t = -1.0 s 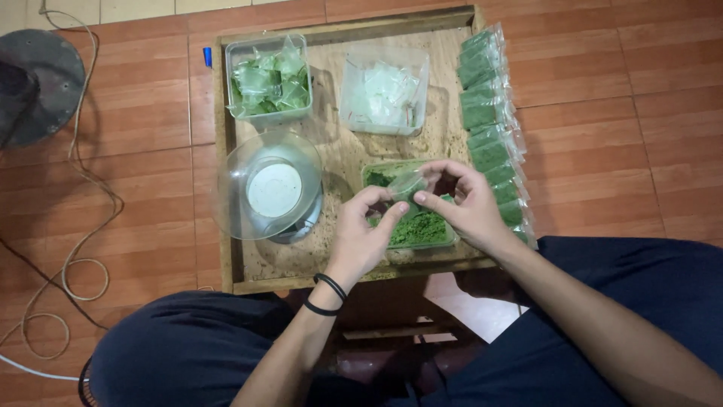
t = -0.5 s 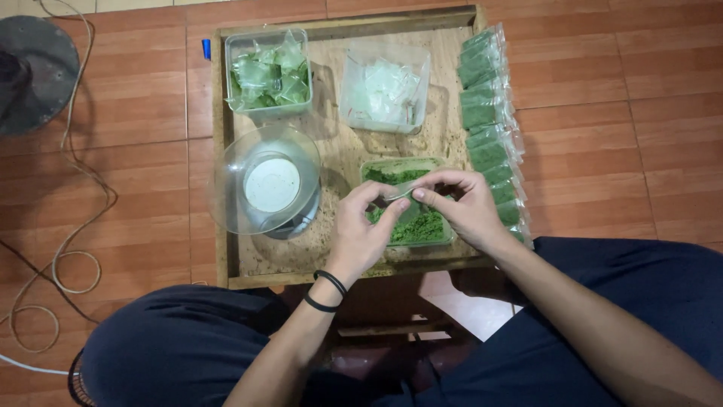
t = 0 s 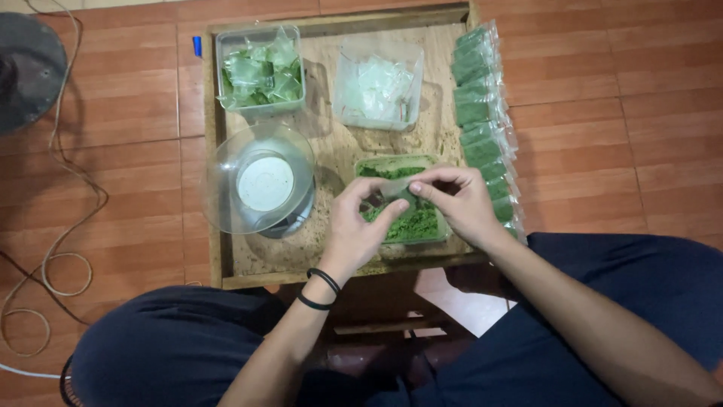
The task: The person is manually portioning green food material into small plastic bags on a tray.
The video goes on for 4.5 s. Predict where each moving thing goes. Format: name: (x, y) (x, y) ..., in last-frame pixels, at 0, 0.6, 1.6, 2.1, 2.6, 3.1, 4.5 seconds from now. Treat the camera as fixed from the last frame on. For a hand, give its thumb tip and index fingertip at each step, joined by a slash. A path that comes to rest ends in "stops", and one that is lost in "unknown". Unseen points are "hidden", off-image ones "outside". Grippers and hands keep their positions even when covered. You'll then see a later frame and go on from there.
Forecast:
small plastic bag of green powder: (396, 187) (396, 189) (396, 185) (397, 188) (396, 188) (395, 196) (475, 133)
left hand: (405, 204)/(395, 193) (411, 206)/(395, 207) (405, 207)/(391, 218) (405, 208)/(386, 216) (398, 203)/(389, 200) (386, 196)/(390, 196) (381, 212)/(383, 184)
right hand: (406, 192)/(405, 183) (405, 193)/(405, 179) (406, 191)/(407, 176) (405, 194)/(409, 189) (404, 191)/(404, 183) (402, 200)/(400, 189) (492, 136)/(493, 92)

